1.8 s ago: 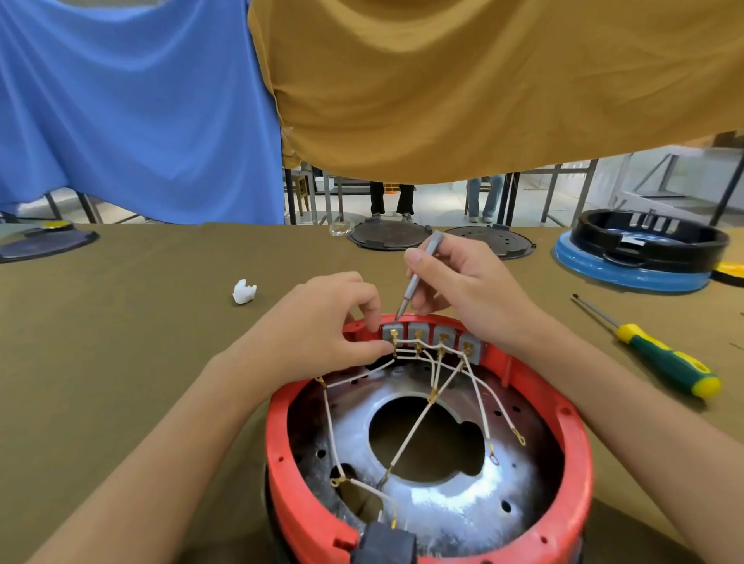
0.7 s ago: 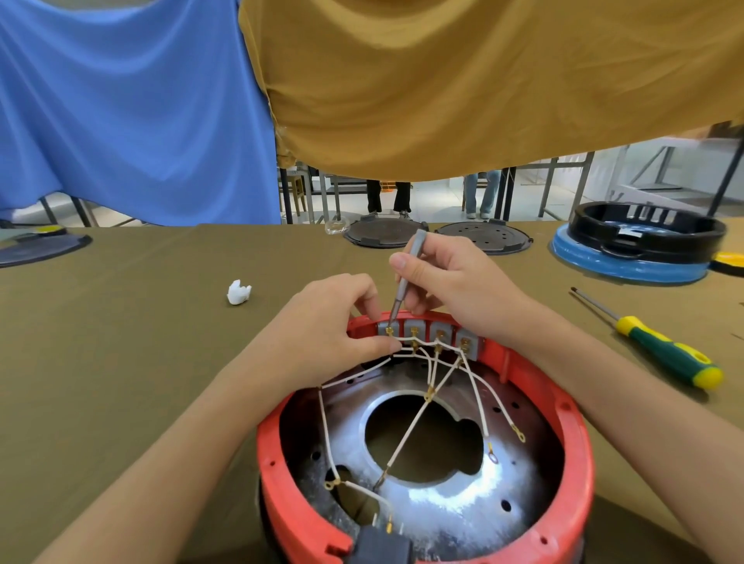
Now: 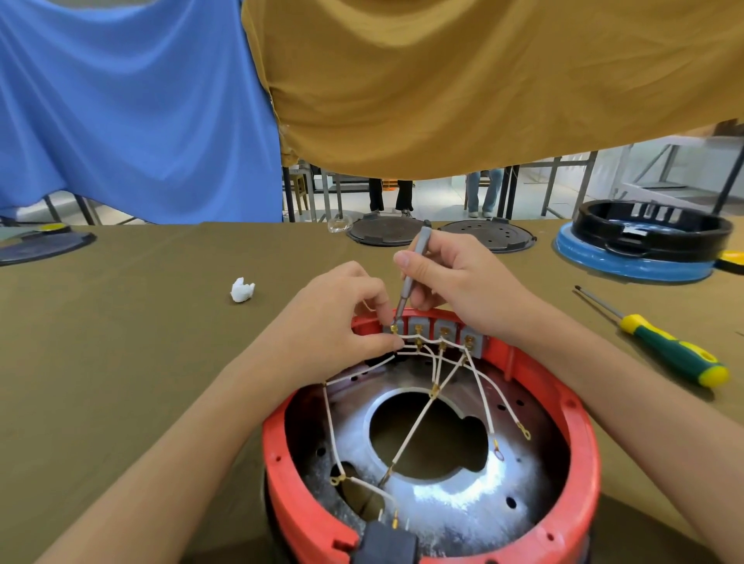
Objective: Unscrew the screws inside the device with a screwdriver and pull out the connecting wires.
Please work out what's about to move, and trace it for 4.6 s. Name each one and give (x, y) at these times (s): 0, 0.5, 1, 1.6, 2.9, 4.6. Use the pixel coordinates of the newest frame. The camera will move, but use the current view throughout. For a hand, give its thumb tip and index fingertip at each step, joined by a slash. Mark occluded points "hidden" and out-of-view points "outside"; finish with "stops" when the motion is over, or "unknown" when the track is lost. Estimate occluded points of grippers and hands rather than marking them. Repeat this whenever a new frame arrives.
left hand: (407, 343)/(390, 326) (408, 341)/(414, 337) (404, 345)/(397, 330) (403, 339)/(388, 329) (406, 338)/(410, 339) (399, 371)/(413, 327)

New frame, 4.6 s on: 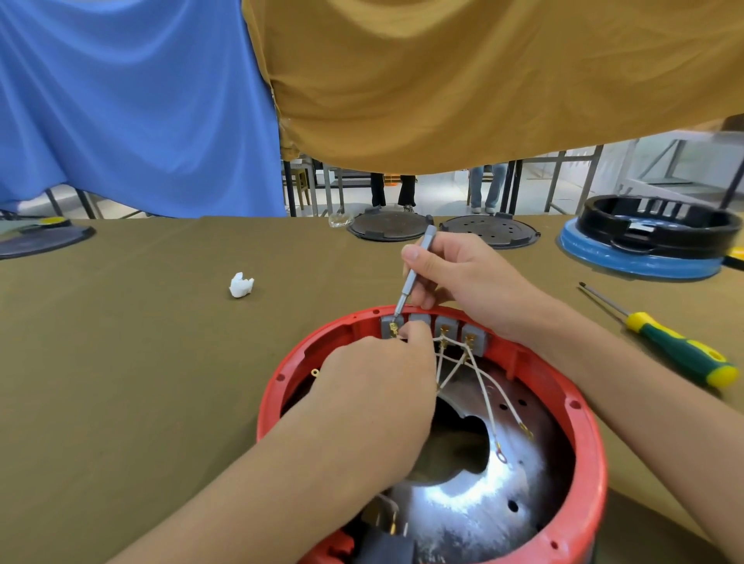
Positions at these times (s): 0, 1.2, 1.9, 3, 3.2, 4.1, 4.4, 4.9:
small gray precision screwdriver: (414, 272) (416, 268) (435, 286) (448, 287) (439, 286) (444, 285) (445, 286) (434, 288)
round red appliance base with wiring: (432, 442) (426, 448) (338, 441) stops
left hand: (399, 369)/(413, 324) (400, 326)/(398, 336) (350, 320)/(361, 301) (399, 330)/(401, 347) (399, 331)/(402, 344) stops
right hand: (402, 248)/(405, 277) (404, 249)/(406, 273) (423, 259)/(429, 287) (441, 255)/(438, 290) (426, 258)/(431, 288) (436, 252)/(435, 289) (439, 252)/(435, 289) (424, 254)/(427, 291)

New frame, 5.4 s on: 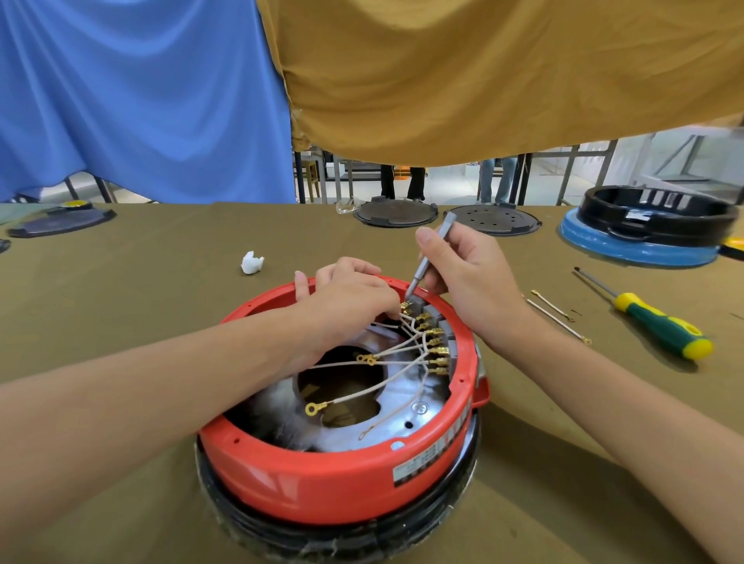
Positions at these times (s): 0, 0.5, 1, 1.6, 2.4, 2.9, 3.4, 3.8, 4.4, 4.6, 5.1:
small gray precision screwdriver: (428, 258) (425, 261) (442, 252) (417, 261) (397, 260) (410, 255) (384, 261) (406, 252) (403, 256) (407, 254) (412, 258)
round red appliance base with wiring: (337, 399) (340, 400) (339, 397) (304, 400) stops
left hand: (394, 303)/(395, 303) (396, 306)/(395, 293) (382, 290)/(388, 285) (366, 307)/(381, 297) (375, 314)/(368, 316) (377, 315)/(372, 319) (371, 314)/(368, 314) (375, 316)/(371, 320) stops
right hand: (423, 225)/(423, 260) (421, 229)/(417, 266) (442, 217)/(436, 255) (412, 236)/(408, 265) (379, 248)/(392, 268) (398, 229)/(404, 263) (363, 254)/(387, 269) (392, 225)/(400, 258) (389, 225)/(397, 258) (396, 225)/(400, 257) (403, 230)/(404, 262)

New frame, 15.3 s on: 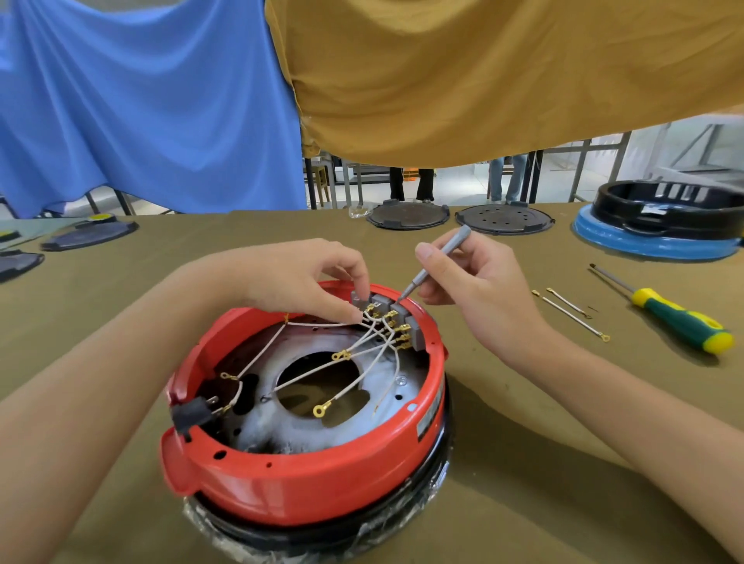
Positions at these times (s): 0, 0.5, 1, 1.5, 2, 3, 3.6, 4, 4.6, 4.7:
small gray precision screwdriver: (432, 264) (423, 267) (424, 268) (409, 272) (408, 274) (407, 273) (410, 277) (407, 277) (425, 256) (427, 260)
round red appliance base with wiring: (308, 404) (318, 396) (327, 392) stops
left hand: (364, 318)/(368, 304) (382, 318)/(384, 317) (385, 314)/(385, 313) (393, 316)/(389, 313) (393, 315)/(391, 312) (391, 316)/(392, 311) (392, 315)/(385, 312) (390, 313)/(387, 310) stops
right hand: (419, 250)/(421, 263) (417, 243)/(414, 267) (414, 246)/(416, 268) (392, 262)/(408, 281) (392, 262)/(408, 282) (389, 261)/(404, 278) (392, 264)/(409, 279) (388, 268)/(405, 283) (411, 232)/(415, 262) (417, 235)/(417, 264)

